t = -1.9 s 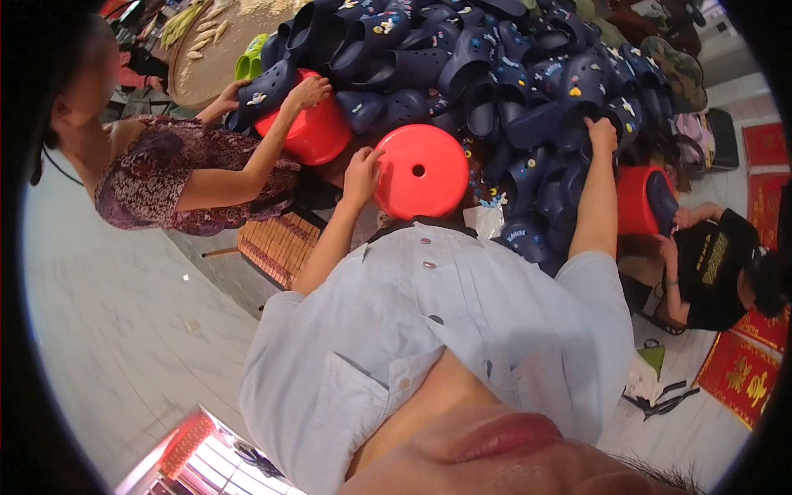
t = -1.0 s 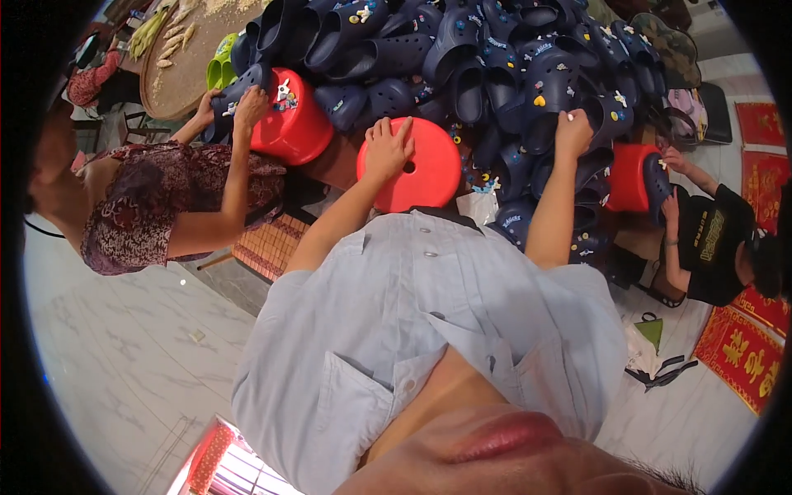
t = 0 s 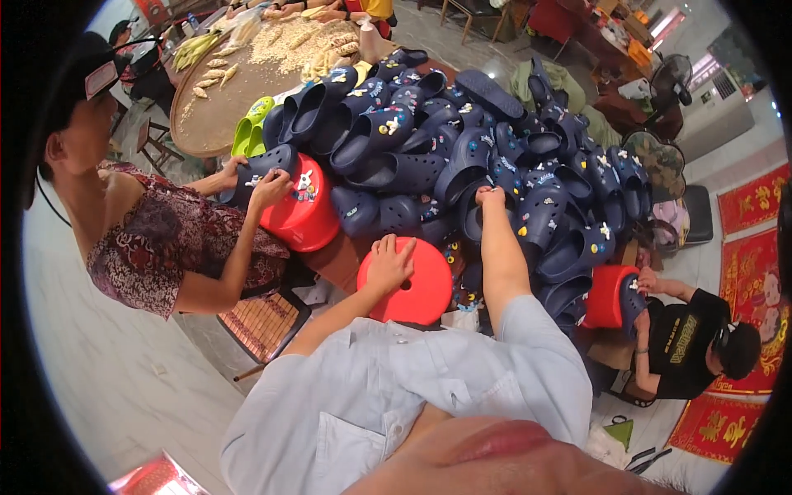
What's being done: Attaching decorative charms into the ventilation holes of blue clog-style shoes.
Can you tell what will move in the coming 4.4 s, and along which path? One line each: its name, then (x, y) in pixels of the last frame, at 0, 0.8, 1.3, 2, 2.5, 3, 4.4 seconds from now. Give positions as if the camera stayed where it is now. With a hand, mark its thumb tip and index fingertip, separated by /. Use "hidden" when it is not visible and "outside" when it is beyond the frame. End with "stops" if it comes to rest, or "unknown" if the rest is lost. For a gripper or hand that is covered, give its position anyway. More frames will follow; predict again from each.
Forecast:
navy clog (left foot): (473, 213) (458, 158) (387, 259) (376, 265) (373, 274) (370, 275) (379, 270)
navy clog (right foot): (507, 192) (509, 141) (441, 246) (418, 264) (415, 277) (412, 273) (419, 275)
white cartoon charm: (476, 206) (493, 179) (416, 276) (453, 268) (446, 298) (402, 306) (402, 306)
blue lettering charm: hidden hidden (419, 262) (419, 262) (419, 262) (419, 262) (438, 262)
light blue charm: hidden (373, 243) (373, 243) (373, 243) (373, 243) (373, 243) (366, 228)
left hand: (411, 262)/(414, 240) (409, 259)/(409, 236) (383, 241)/(363, 217) (365, 241)/(356, 224) (360, 252)/(353, 234) (360, 242)/(351, 229) (364, 215)/(362, 225)
right hand: (496, 190)/(490, 191) (502, 157)/(498, 176) (422, 251)/(422, 261) (448, 266)/(453, 256) (439, 291)/(448, 278) (431, 257)/(444, 250) (445, 245)/(445, 246)

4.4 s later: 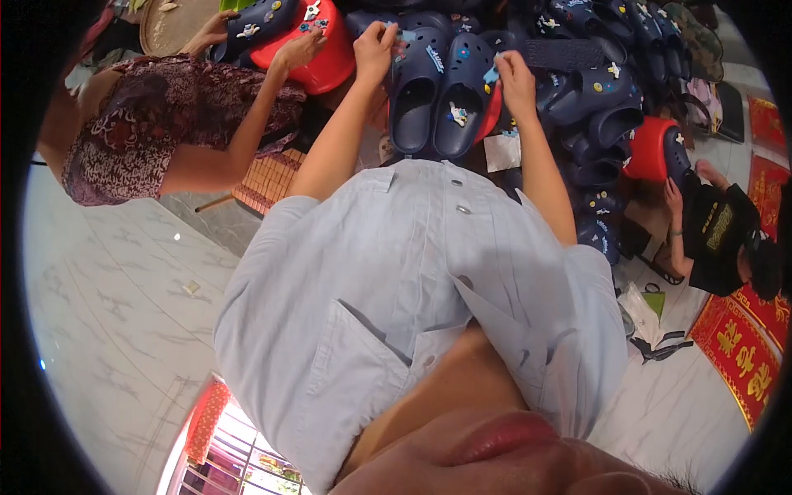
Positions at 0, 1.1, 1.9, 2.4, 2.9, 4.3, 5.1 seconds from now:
blue lettering charm: (491, 74) (459, 120) stops
blue lettering charm: (434, 58) (434, 58) (434, 58) (434, 58) (434, 58) (424, 44) hidden
light blue charm: (405, 36) (417, 110) (417, 110) (417, 110) (417, 110) (417, 110) hidden
left hand: (399, 28)/(396, 40) (409, 51)/(389, 59) (388, 53)/(382, 60) (418, 105)/(410, 99) (432, 77)/(421, 75) (422, 40)/(419, 28) (428, 120)/(424, 99)
right hand: (496, 61)/(496, 64) (485, 63)/(499, 71) (504, 77)/(500, 78) (455, 119)/(463, 119) (454, 118)/(462, 117) (468, 49)/(473, 43) (479, 89)/(496, 95)

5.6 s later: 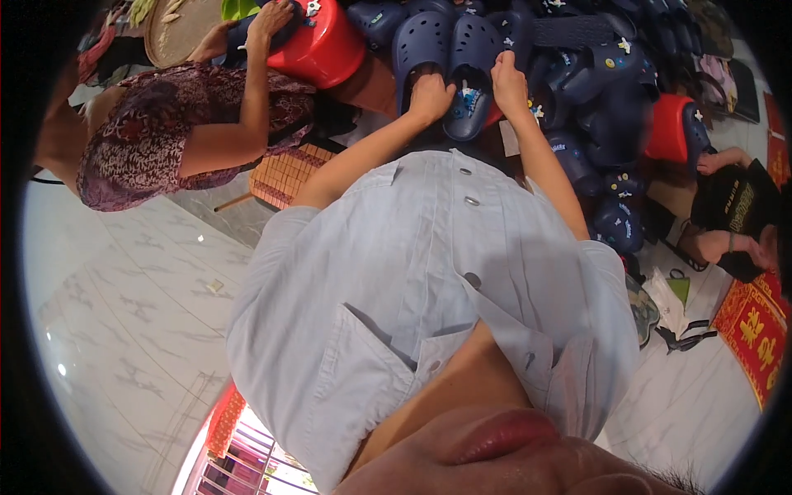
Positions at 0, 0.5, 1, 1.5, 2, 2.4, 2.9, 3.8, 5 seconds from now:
blue lettering charm: (469, 101) (469, 101) (469, 101) (469, 101) (472, 100) (475, 99) (477, 98) (500, 33) (495, 35)
round yellow charm: (499, 72) (503, 76) (483, 99) (459, 128) stops
left hand: (454, 86)/(439, 80) (452, 85)/(438, 85) (445, 83)/(429, 82) (443, 83)/(424, 83) (450, 80)/(434, 80) (461, 82)/(446, 82) (470, 78)/(454, 80) (470, 81)/(454, 82) (464, 89)/(451, 71)
right hand: (494, 63)/(501, 61) (507, 70)/(501, 69) (461, 106)/(462, 99) (483, 99)/(478, 91) (472, 106)/(458, 97) (479, 107)/(475, 100) (481, 103)/(486, 96) (501, 31)/(506, 29) (510, 59)/(515, 53)

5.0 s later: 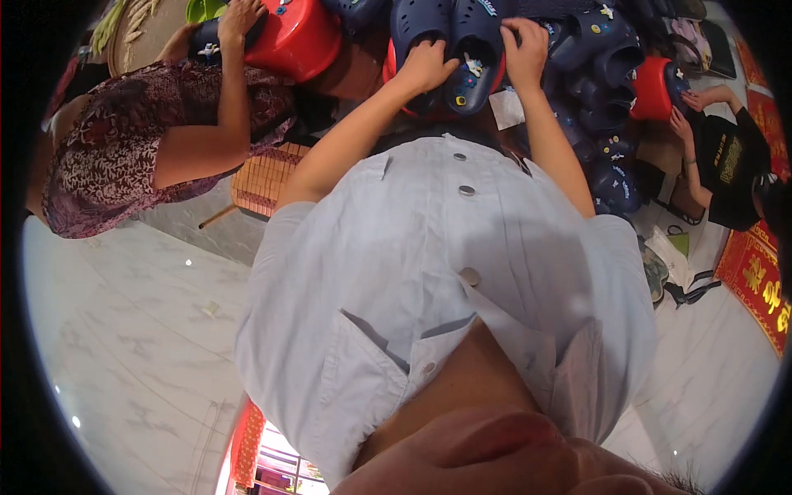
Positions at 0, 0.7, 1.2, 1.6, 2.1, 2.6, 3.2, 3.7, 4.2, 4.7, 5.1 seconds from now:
navy clog (right foot): (476, 49) (478, 41) stops
blue lettering charm: hidden (428, 93) (432, 64) (413, 10) outside outside hidden hidden hidden outside outside
left hand: (457, 61)/(440, 46) (426, 82)/(440, 70) (423, 83)/(432, 74) (411, 17)/(407, 8) outside outside outside (415, 50)/(419, 37) (415, 63)/(416, 51) (393, 14)/(386, 9) (398, 21)/(395, 14)
right hand: (504, 28)/(510, 22) (472, 72)/(464, 58) (447, 63)/(443, 44) (437, 58)/(440, 49) (436, 61)/(439, 52) (436, 60)/(441, 52) (435, 58)/(440, 50) (458, 61)/(454, 42) (479, 80)/(475, 69) (446, 66)/(445, 49) (431, 67)/(432, 49)

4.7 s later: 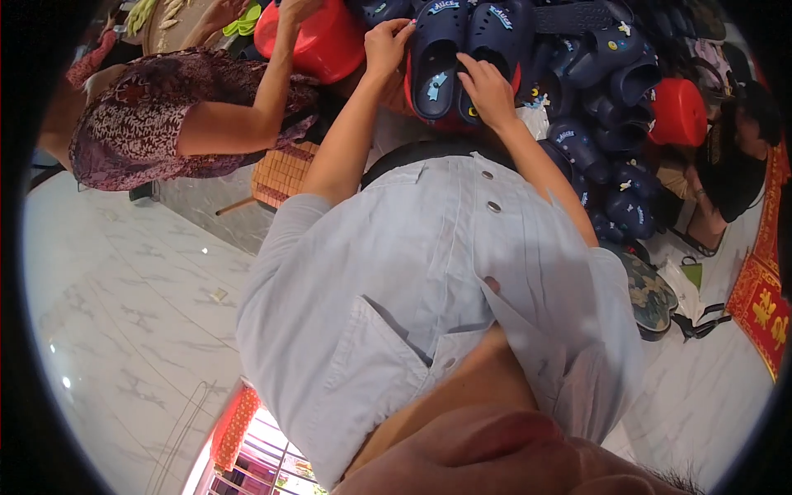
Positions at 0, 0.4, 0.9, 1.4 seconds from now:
left hand: (414, 26)/(408, 21) (419, 33)/(417, 26) (414, 42)/(419, 26) (416, 41)/(425, 26)

